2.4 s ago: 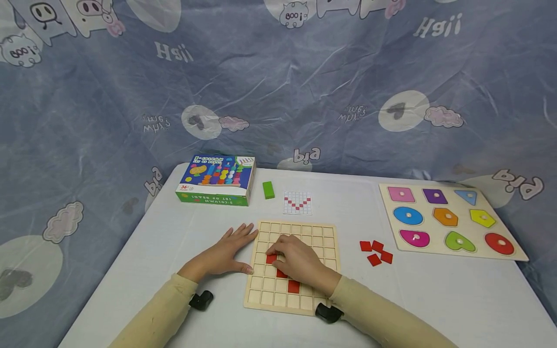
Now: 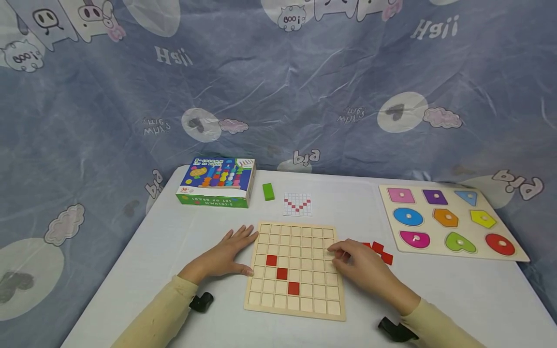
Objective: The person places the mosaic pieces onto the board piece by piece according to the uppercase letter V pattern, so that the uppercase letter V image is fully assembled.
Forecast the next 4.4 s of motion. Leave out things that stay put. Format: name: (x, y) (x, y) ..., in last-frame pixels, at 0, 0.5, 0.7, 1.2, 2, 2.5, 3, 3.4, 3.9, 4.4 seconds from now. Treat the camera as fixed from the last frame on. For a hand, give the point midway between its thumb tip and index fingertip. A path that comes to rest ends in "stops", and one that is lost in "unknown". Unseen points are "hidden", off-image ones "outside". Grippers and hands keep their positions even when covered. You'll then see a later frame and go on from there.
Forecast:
red square mosaic tile: hidden hidden hidden (374, 260) (354, 260) (353, 260) (352, 261) (353, 261) (351, 259) (348, 254)
right hand: (338, 257) (358, 256) (366, 257) (378, 261) (359, 260) (358, 260) (358, 262) (358, 261) (357, 258) (355, 253)

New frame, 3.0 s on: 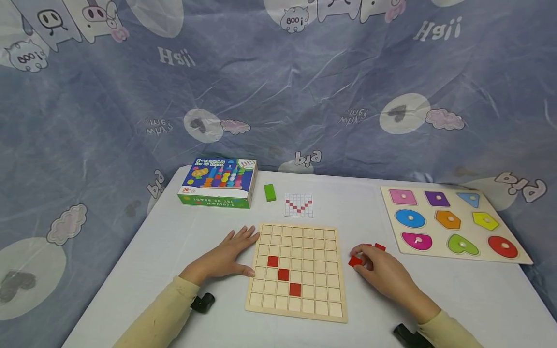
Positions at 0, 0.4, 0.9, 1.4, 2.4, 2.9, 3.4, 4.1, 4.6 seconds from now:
red square mosaic tile: (354, 262) (354, 262) (353, 260) (350, 255) (332, 250) (315, 248) (302, 246) (286, 244) (273, 247)
right hand: (360, 263) (360, 263) (359, 259) (357, 255) (339, 250) (322, 247) (308, 246) (293, 243) (280, 245)

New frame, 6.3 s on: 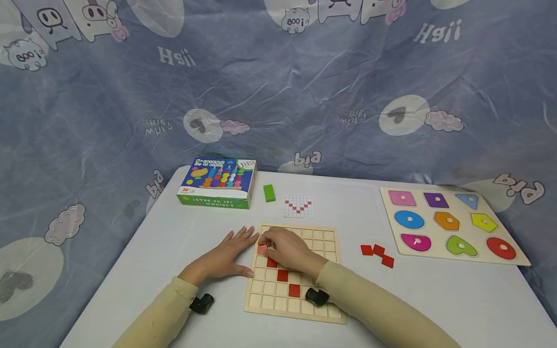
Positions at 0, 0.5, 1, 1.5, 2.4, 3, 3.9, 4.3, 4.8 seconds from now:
right hand: (268, 249) (268, 249) (268, 249) (271, 247) (287, 251) (307, 254) (337, 256) (355, 252) (369, 251)

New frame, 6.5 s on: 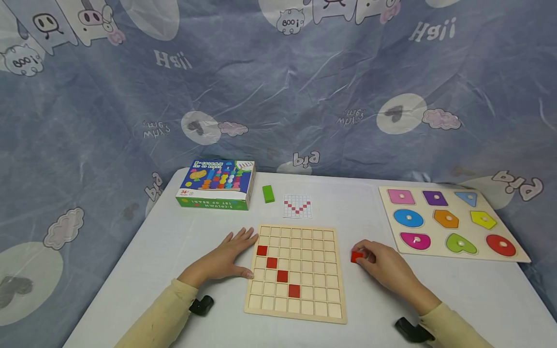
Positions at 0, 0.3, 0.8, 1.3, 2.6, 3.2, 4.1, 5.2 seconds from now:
red square mosaic tile: (357, 256) (355, 258) (355, 255) (349, 257) (324, 270) (313, 279) (307, 279) (307, 278)
right hand: (362, 258) (363, 256) (362, 255) (357, 257) (330, 270) (319, 278) (314, 281) (313, 280)

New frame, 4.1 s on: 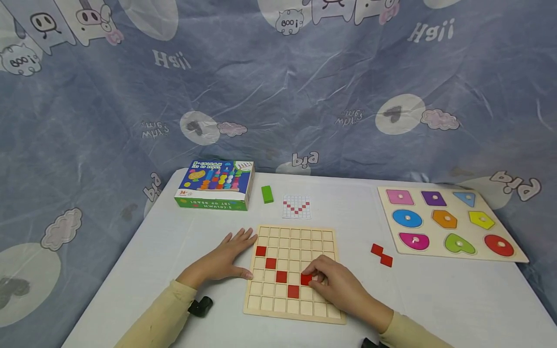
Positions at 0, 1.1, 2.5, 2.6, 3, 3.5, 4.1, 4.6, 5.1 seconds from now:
red square mosaic tile: (377, 249) (377, 249) (377, 249) (377, 249) (377, 249) (377, 249) (377, 249) (371, 252) (360, 257)
right hand: (313, 281) (312, 280) (330, 273) (333, 272) (349, 264) (367, 254) (379, 252) (376, 253) (365, 258)

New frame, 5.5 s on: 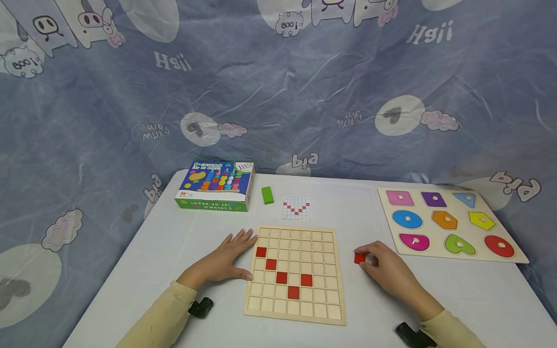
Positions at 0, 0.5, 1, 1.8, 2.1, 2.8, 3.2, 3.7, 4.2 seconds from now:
red square mosaic tile: (359, 258) (359, 258) (357, 259) (353, 257) (350, 258) (337, 262) (328, 266) (322, 268) (318, 268)
right hand: (365, 259) (364, 261) (362, 259) (361, 256) (358, 257) (344, 262) (335, 266) (328, 269) (324, 269)

